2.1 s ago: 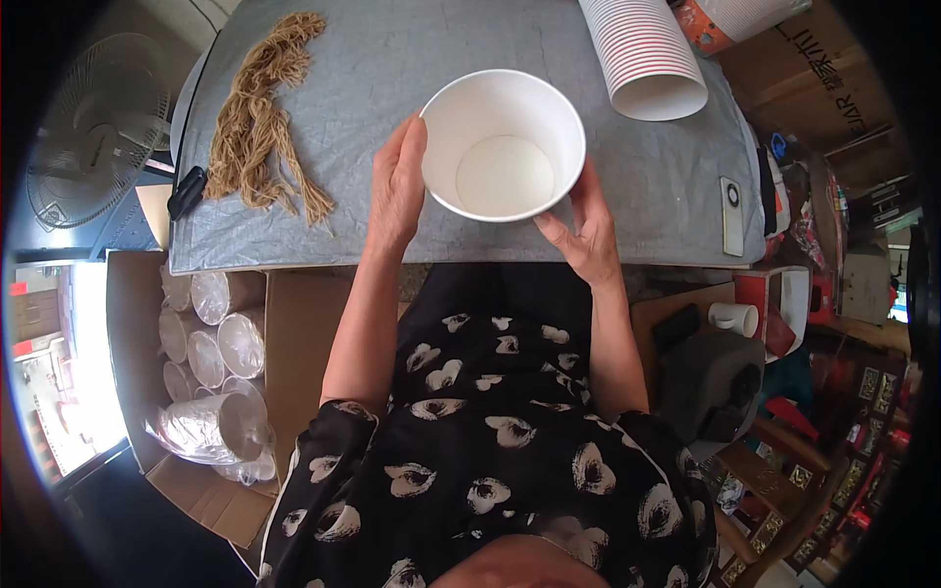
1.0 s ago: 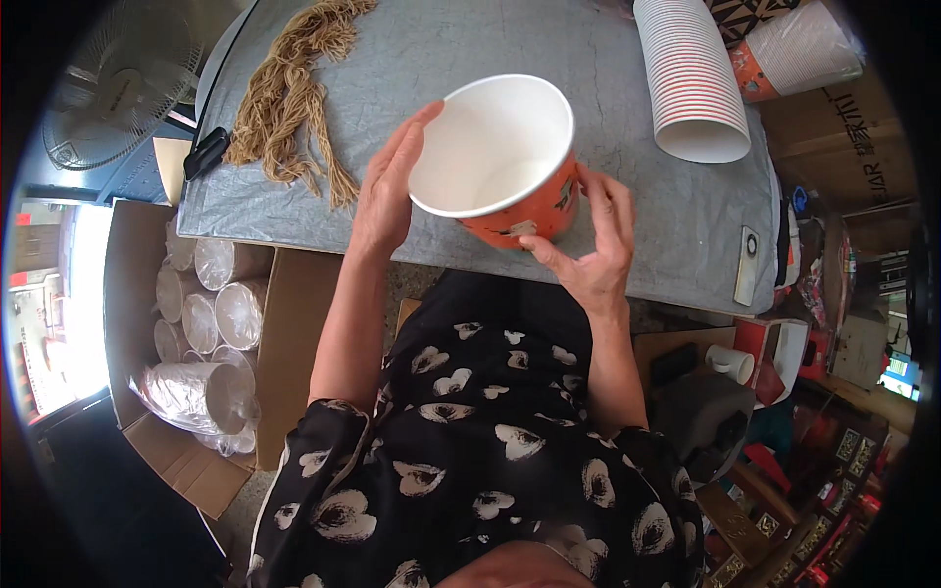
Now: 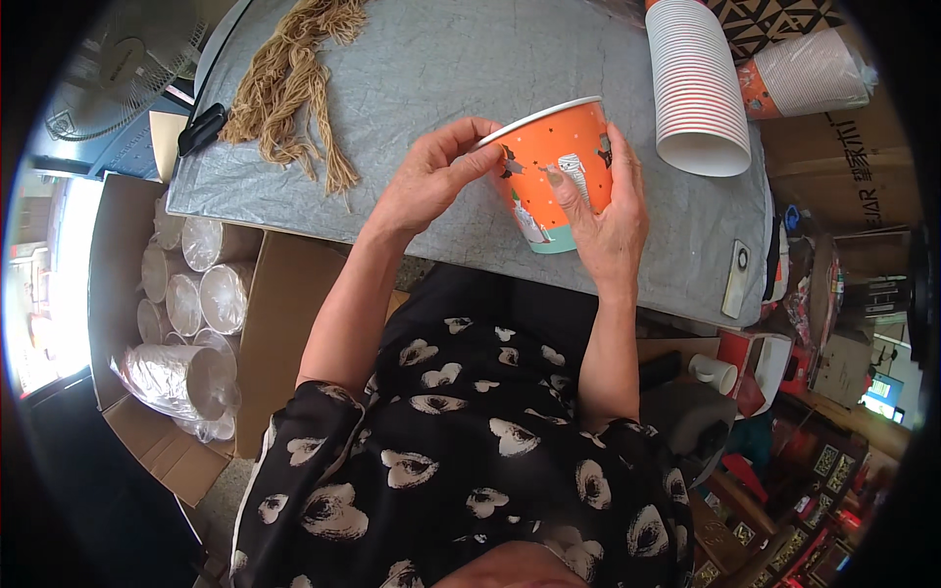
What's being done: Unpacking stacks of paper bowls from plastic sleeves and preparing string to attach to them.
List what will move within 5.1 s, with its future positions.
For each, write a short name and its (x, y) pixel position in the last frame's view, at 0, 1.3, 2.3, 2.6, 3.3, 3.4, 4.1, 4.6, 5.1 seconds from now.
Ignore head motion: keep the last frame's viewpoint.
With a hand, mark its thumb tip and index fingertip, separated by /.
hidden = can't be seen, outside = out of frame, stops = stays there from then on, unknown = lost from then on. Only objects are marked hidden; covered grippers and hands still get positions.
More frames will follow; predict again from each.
orange paper bowl with white inside: (550, 173) (544, 177) (577, 190) (549, 191) (543, 195) (543, 196) (548, 201) (554, 115) (544, 114)
left hand: (499, 147)/(510, 142) (491, 153)/(501, 154) (532, 234)/(538, 206) (521, 149)/(527, 128) (530, 142)/(537, 141) (529, 141)/(534, 142) (506, 149)/(511, 150) (380, 291)/(379, 287) (354, 216)/(345, 219)
right hand: (549, 174)/(614, 128) (531, 187)/(602, 131) (552, 256)/(626, 165) (519, 263)/(591, 171) (512, 274)/(577, 186) (512, 275)/(576, 191) (525, 275)/(582, 230) (548, 174)/(597, 169) (546, 233)/(547, 223)

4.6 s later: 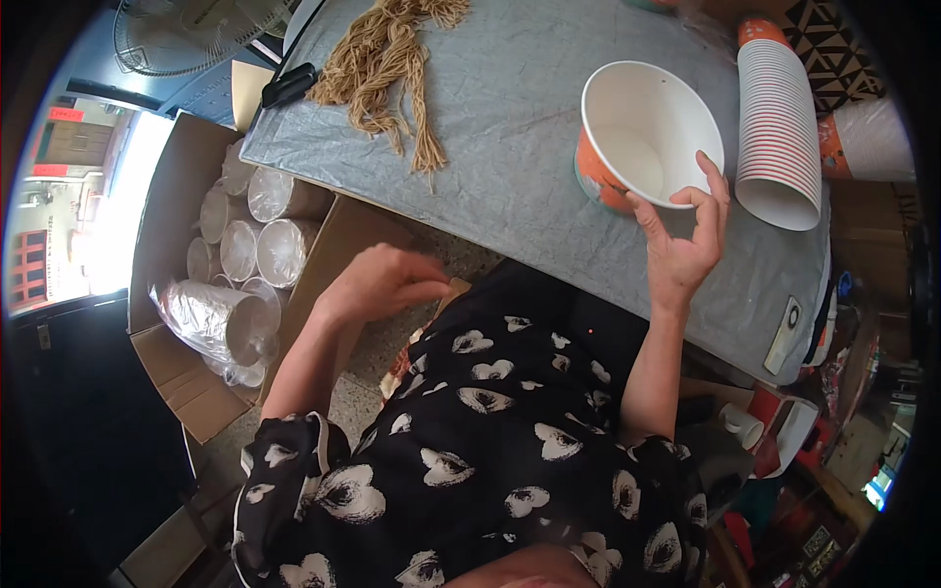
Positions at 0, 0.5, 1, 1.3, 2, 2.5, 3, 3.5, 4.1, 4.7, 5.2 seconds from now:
orange paper bowl with white inside: (647, 138) (637, 135) (637, 135) (637, 135) (637, 135) (637, 135) (632, 148) (636, 188) (642, 193) (647, 178) (620, 142)
single strand of jute twine: hidden hidden (466, 190) (507, 197) (611, 246) (602, 234) (666, 250) (618, 250) (610, 252) (608, 235) (641, 217)
left hand: (447, 276)/(446, 272) (433, 198)/(423, 199) (478, 274)/(472, 272) (516, 270)/(512, 268) (630, 286)/(603, 315) (622, 282)/(618, 289) (583, 210)/(599, 203) (566, 259)/(592, 248) (567, 260)/(593, 248) (571, 246)/(604, 242) (608, 215)/(625, 210)
right hand: (633, 195)/(680, 199) (620, 252)/(623, 243) (494, 263)/(479, 248) (538, 282)/(539, 281) (630, 312)/(636, 310) (636, 291)/(641, 288) (697, 240)/(692, 243) (630, 250)/(636, 260) (621, 253)/(624, 256) (622, 233)/(621, 242) (626, 239)/(630, 231)

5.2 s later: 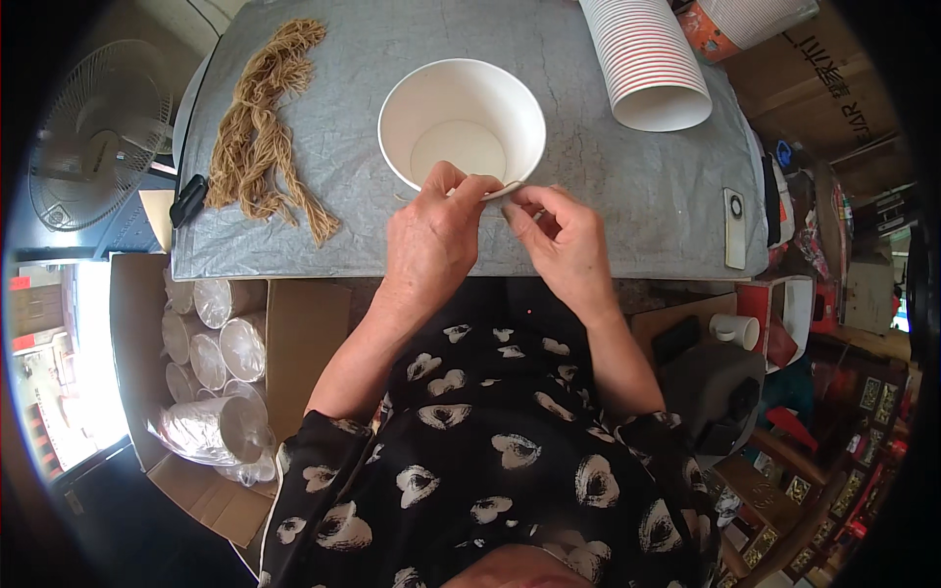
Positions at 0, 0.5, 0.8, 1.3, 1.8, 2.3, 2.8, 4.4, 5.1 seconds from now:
orange paper bowl with white inside: (462, 129) (462, 125) (461, 125) (458, 121) (446, 107) (451, 94) stops
single strand of jute twine: (510, 187) (513, 181) (515, 179) (504, 184) (546, 178) (574, 195) (550, 178) (585, 189) (536, 166)
left hand: (477, 200)/(491, 188) (480, 195)/(492, 183) (480, 194)/(493, 182) (475, 191)/(485, 177) (490, 168)/(510, 141) (561, 179)/(551, 200) (545, 170)/(536, 187) (571, 185)/(575, 192) (510, 169)/(513, 168)
right hand: (506, 213)/(508, 204) (507, 193)/(510, 198) (500, 203)/(507, 198) (517, 209)/(516, 207) (594, 210)/(596, 208) (588, 215)/(589, 208) (604, 210)/(596, 208) (605, 197)/(588, 199) (557, 166)/(550, 165)

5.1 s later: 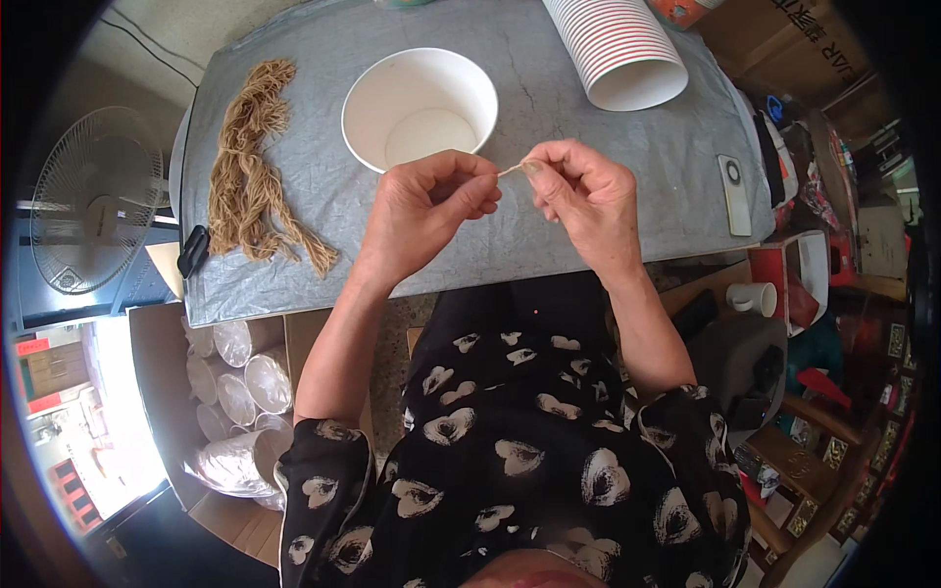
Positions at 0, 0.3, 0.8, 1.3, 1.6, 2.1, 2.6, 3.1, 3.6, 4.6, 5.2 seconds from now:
single strand of jute twine: (510, 171) (517, 173) (510, 181) (502, 179) (499, 173) (499, 184) (504, 187) (511, 193) (504, 200) (504, 195) (507, 192)
left hand: (485, 179)/(490, 176) (496, 185)/(499, 181) (496, 192)/(493, 177) (483, 184)/(480, 175) (481, 182)/(481, 179) (489, 187)/(491, 180) (497, 192)/(497, 187) (500, 201)/(501, 194) (499, 203)/(492, 198) (496, 202)/(493, 197) (500, 198)/(502, 206)
right hand: (530, 167)/(524, 168) (531, 160)/(523, 166) (515, 171)/(512, 179) (525, 170)/(516, 172) (513, 203)/(516, 179) (512, 199)/(512, 186) (514, 191)/(513, 193) (525, 182)/(515, 185) (514, 199)/(505, 193) (516, 191)/(508, 192) (521, 186)/(514, 184)

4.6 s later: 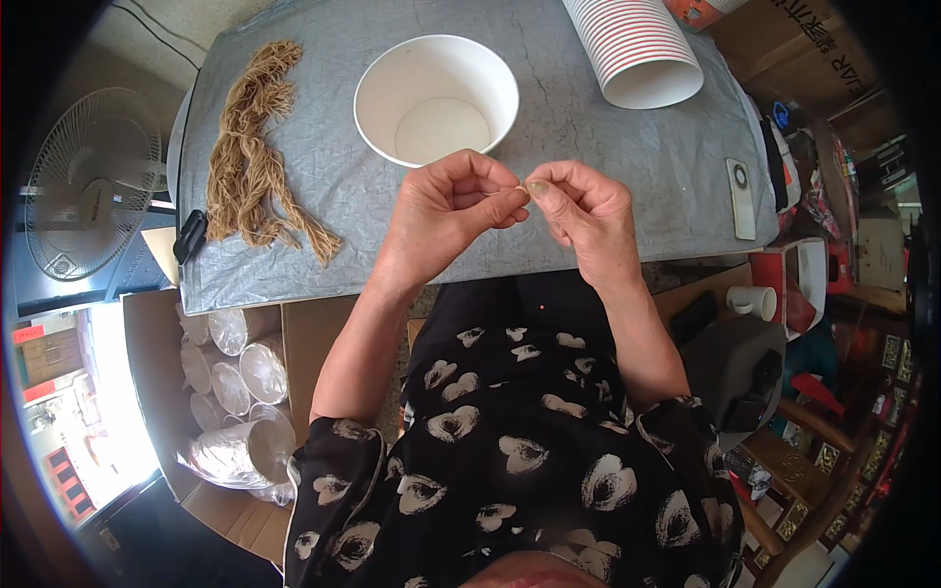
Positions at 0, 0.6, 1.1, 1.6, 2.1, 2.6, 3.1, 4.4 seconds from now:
orange paper bowl with white inside: (437, 101) (437, 101) (437, 101) (437, 101) (461, 102) (465, 110) (432, 78) (427, 83)
single strand of jute twine: (523, 187) (527, 184) (534, 190) (553, 190) (594, 191) (616, 176) (589, 129) (558, 174)
left hand: (515, 193)/(512, 189) (520, 190)/(521, 198) (510, 197)/(530, 196) (537, 199)/(532, 195) (509, 196)/(510, 185) (507, 189)/(504, 174) (482, 140)/(474, 122) (537, 191)/(542, 184)
right hand: (536, 183)/(527, 185) (542, 179)/(533, 176) (554, 178)/(547, 183) (566, 196)/(567, 197) (664, 206)/(666, 210) (716, 185)/(711, 188) (695, 144)/(683, 139) (587, 168)/(568, 151)

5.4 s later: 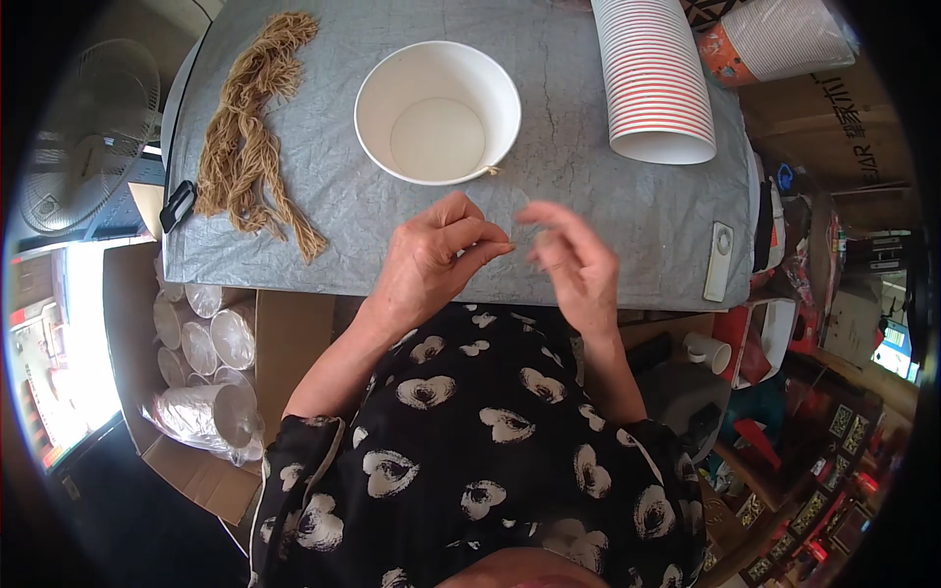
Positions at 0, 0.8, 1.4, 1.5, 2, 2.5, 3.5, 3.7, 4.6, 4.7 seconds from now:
orange paper bowl with white inside: (437, 113) (437, 116) (504, 163) (496, 160) (490, 195) (495, 193) (492, 168) (497, 165) (504, 154) (503, 153)
single strand of jute twine: (518, 206) (608, 214) (550, 193) (516, 208) (489, 262) (491, 263) (550, 181) (550, 181) (546, 175) (544, 174)
left hand: (497, 248)/(496, 237) (382, 182)/(383, 150) (436, 216)/(443, 179) (438, 228)/(446, 202) (441, 276)/(445, 260) (447, 275)/(450, 258) (457, 248)/(463, 233) (469, 243)/(482, 228) (479, 234)/(503, 219) (477, 233)/(499, 219)
right hand: (545, 237)/(541, 209) (638, 209)/(637, 207) (559, 192)/(558, 193) (529, 203)/(530, 204) (497, 253)/(504, 250) (497, 254)/(502, 250) (503, 247)/(484, 222) (506, 243)/(483, 200) (502, 236)/(490, 238) (502, 238)/(492, 239)

